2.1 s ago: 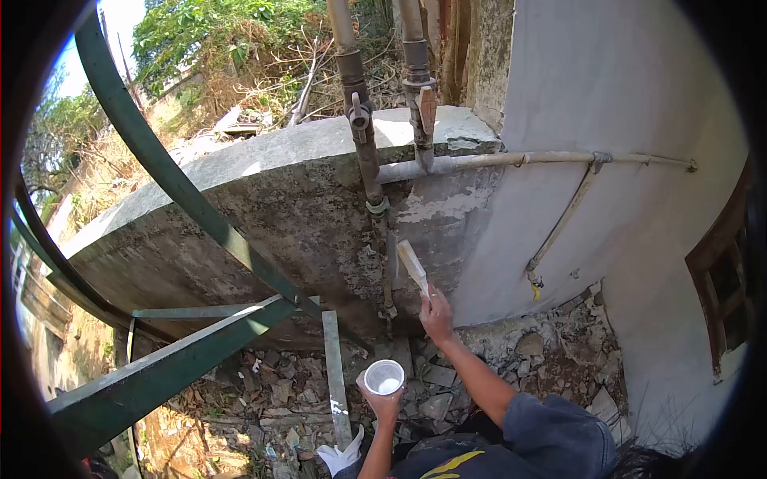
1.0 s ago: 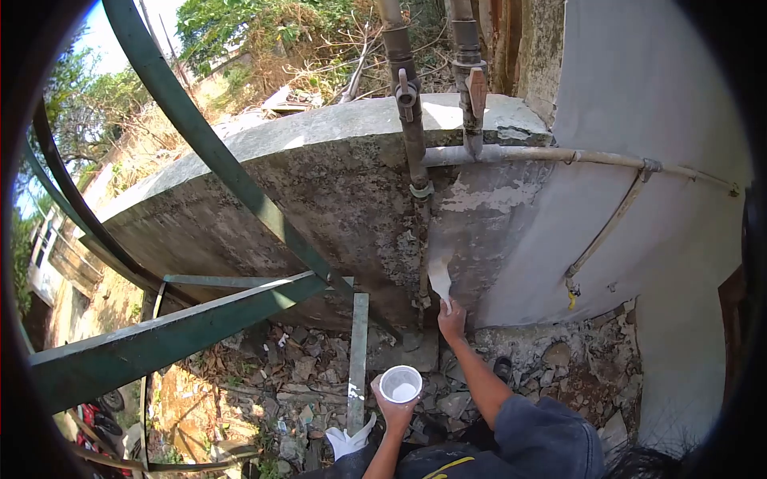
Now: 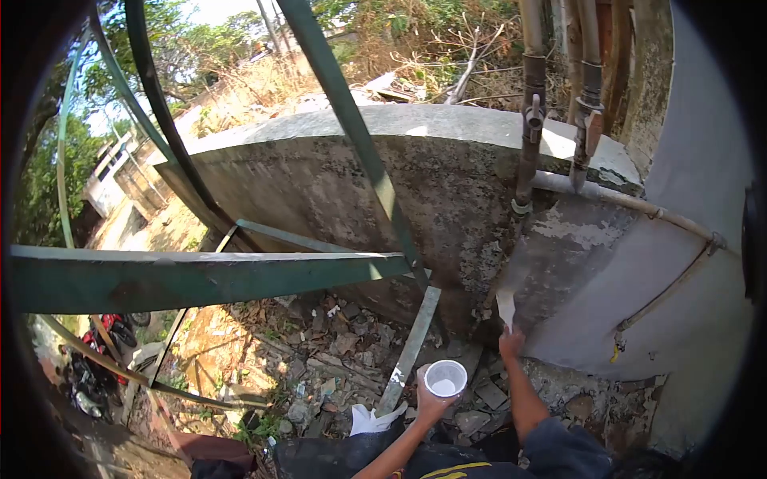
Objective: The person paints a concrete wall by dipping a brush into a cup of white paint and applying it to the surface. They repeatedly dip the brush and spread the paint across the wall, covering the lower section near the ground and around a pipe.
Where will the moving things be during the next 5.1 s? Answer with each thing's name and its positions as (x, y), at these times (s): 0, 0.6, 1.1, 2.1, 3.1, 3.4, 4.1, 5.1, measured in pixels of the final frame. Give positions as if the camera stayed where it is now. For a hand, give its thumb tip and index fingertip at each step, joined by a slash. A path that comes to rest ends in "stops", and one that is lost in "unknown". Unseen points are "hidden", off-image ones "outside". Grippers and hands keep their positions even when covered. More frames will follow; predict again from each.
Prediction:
white paintbrush: (506, 308) (535, 288) (513, 293) (537, 254) (537, 266) (548, 246) (527, 289) (570, 271)
plastic cup of white paint: (446, 380) (455, 379) (472, 368) (464, 372) (458, 387) stops
left hand: (462, 391)/(434, 366) (472, 384)/(438, 366) (491, 372)/(455, 358) (482, 385)/(454, 360) (476, 400)/(450, 377) unknown
right hand: (504, 327)/(510, 326) (528, 317)/(532, 313) (516, 306)/(512, 313) (537, 286)/(537, 282) (537, 294)/(543, 291) (543, 285)/(551, 277) (526, 316)/(534, 310) (564, 301)/(565, 302)

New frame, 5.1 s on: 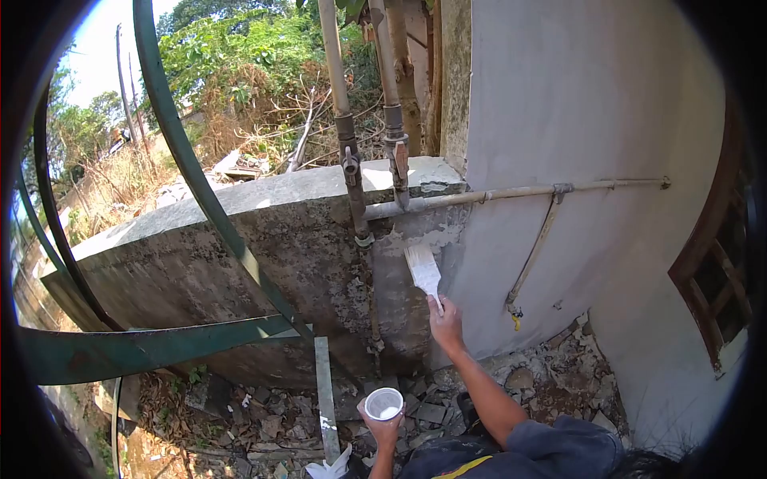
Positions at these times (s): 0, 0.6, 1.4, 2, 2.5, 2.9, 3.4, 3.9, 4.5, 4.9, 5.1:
white paintbrush: (425, 273) (430, 275) (450, 245) (452, 267) (453, 302) (441, 260) (448, 372) (482, 385) (515, 362) (512, 355) (503, 346)
plastic cup of white paint: (383, 405) (383, 407) (385, 406) (386, 405) (388, 401) (384, 400) (375, 412) (375, 411) (469, 367) (488, 375) (483, 386)
left hand: (405, 407)/(372, 400) (404, 410)/(370, 401) (405, 409)/(373, 401) (406, 406)/(375, 398) (408, 404)/(378, 395) (404, 403)/(374, 395) (394, 417)/(363, 407) (395, 413)/(364, 407) (486, 367)/(462, 362) (505, 371)/(480, 373) (498, 382)/(473, 384)
right hand: (430, 297)/(434, 299) (435, 288)/(445, 290) (452, 266)/(461, 265) (457, 282)/(465, 284) (456, 315)/(466, 316) (448, 286)/(453, 287) (452, 383)/(466, 383) (486, 395)/(493, 395) (523, 371)/(529, 369) (528, 359)/(528, 361) (522, 346)/(522, 356)

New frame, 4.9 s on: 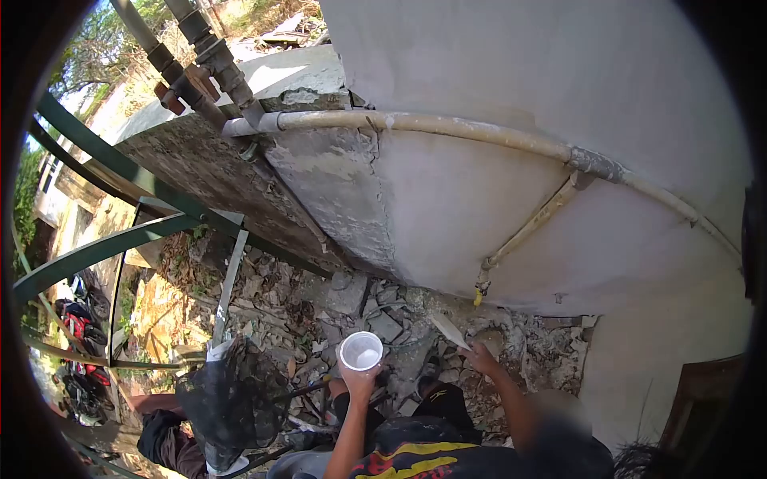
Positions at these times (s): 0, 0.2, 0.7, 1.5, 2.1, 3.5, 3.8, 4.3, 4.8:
white paintbrush: (451, 332) (425, 324) (372, 318) (361, 300) (371, 297) (355, 274) (350, 274) (362, 278) (359, 280)
plastic cup of white paint: (361, 352) (349, 359) (315, 346) (306, 317) (328, 300) (322, 302) (319, 304) stops
left hand: (383, 359)/(355, 343) (369, 366)/(341, 350) (334, 354)/(309, 338) (319, 321)/(298, 314) (338, 299)/(322, 297) (332, 301)/(319, 299) (329, 302)/(316, 301) stops
right hand: (462, 350)/(465, 349) (444, 339)/(438, 349) (389, 335)/(388, 345) (368, 317)/(370, 326) (368, 308)/(368, 309) (351, 277)/(350, 279) (349, 288)/(349, 287) (361, 290)/(365, 290) (361, 291)/(365, 292)

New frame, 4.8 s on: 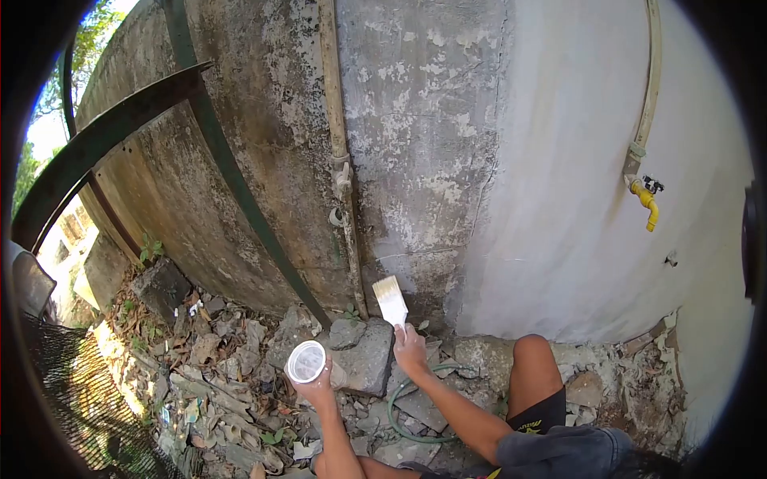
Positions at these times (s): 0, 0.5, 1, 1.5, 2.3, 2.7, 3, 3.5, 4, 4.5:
white paintbrush: (392, 305) (411, 295) (423, 296) (424, 290) (371, 363) (360, 375) (369, 365) (381, 360) (394, 327) (436, 329)
plastic cup of white paint: (307, 363) (307, 363) (309, 367) (314, 364) (346, 368) (358, 371) (356, 366) (364, 365) (361, 358) (357, 357)
left hand: (329, 358)/(299, 355) (329, 360)/(300, 356) (332, 364)/(303, 359) (336, 361)/(306, 356) (371, 378)/(338, 355) (385, 380)/(350, 356) (380, 376)/(346, 353) (387, 374)/(353, 351) (382, 364)/(346, 348) (378, 367)/(342, 347)
right hand: (398, 327)/(402, 331) (417, 318)/(419, 327) (426, 319)/(426, 328) (429, 314)/(432, 322) (411, 366)/(410, 353) (373, 373)/(374, 369) (400, 364)/(405, 356) (411, 361)/(419, 359) (412, 353)/(412, 357) (433, 345)/(432, 352)

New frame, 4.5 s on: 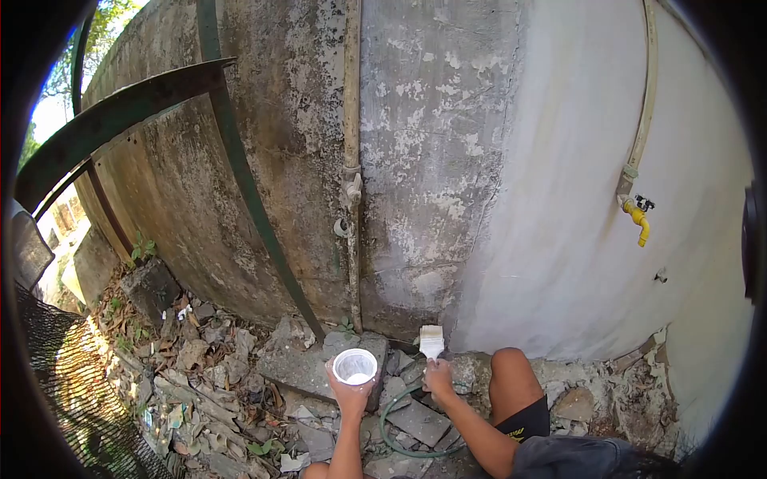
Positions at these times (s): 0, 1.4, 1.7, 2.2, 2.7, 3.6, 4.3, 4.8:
white paintbrush: (431, 344) (438, 329) (441, 278) (447, 276) (430, 328) (404, 215) (450, 214) (448, 318)
right hand: (428, 359)/(426, 367) (435, 345)/(432, 351) (439, 309)/(437, 307) (445, 298)/(439, 302) (427, 342)/(423, 349) (407, 248)/(406, 251) (454, 245)/(445, 253) (443, 328)/(440, 333)

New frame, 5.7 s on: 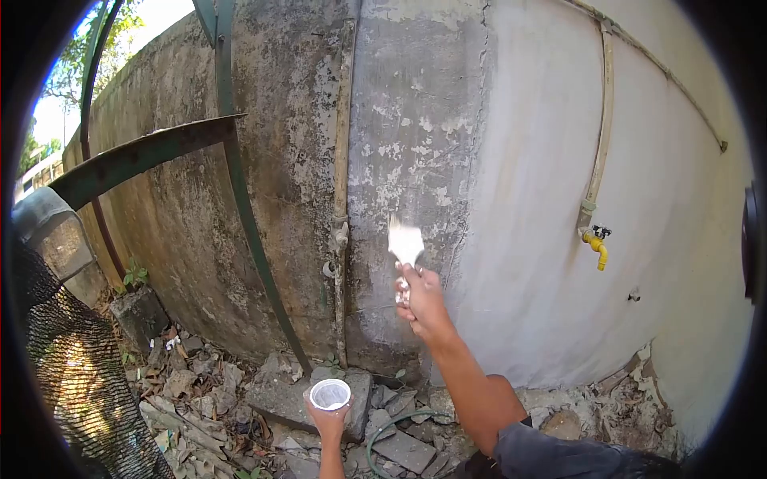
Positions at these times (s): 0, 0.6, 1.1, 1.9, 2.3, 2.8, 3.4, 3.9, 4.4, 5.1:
white paintbrush: (405, 245) (418, 317) (426, 332) (368, 398) (359, 406) (375, 398) (376, 361) (389, 361) (359, 327) (356, 311)
plastic cup of white paint: (330, 395) (325, 397) (323, 398) (347, 398) (357, 405) (356, 404) (357, 387) (333, 387) stops
left hand: (353, 401)/(314, 388) (349, 401)/(315, 391) (349, 403)/(311, 390) (365, 410)/(333, 388) (375, 414)/(346, 393) (373, 413)/(345, 391) (375, 392)/(345, 381) (351, 391)/(323, 383) (350, 388)/(323, 381) (349, 390)/(314, 383)
right hand: (406, 264)/(399, 271) (415, 323)/(414, 329) (420, 350)/(416, 354) (396, 402)/(402, 392) (376, 406)/(376, 401) (406, 401)/(416, 402) (393, 368)/(397, 367) (402, 378)/(409, 378) (366, 335)/(359, 341) (362, 331)/(355, 336)

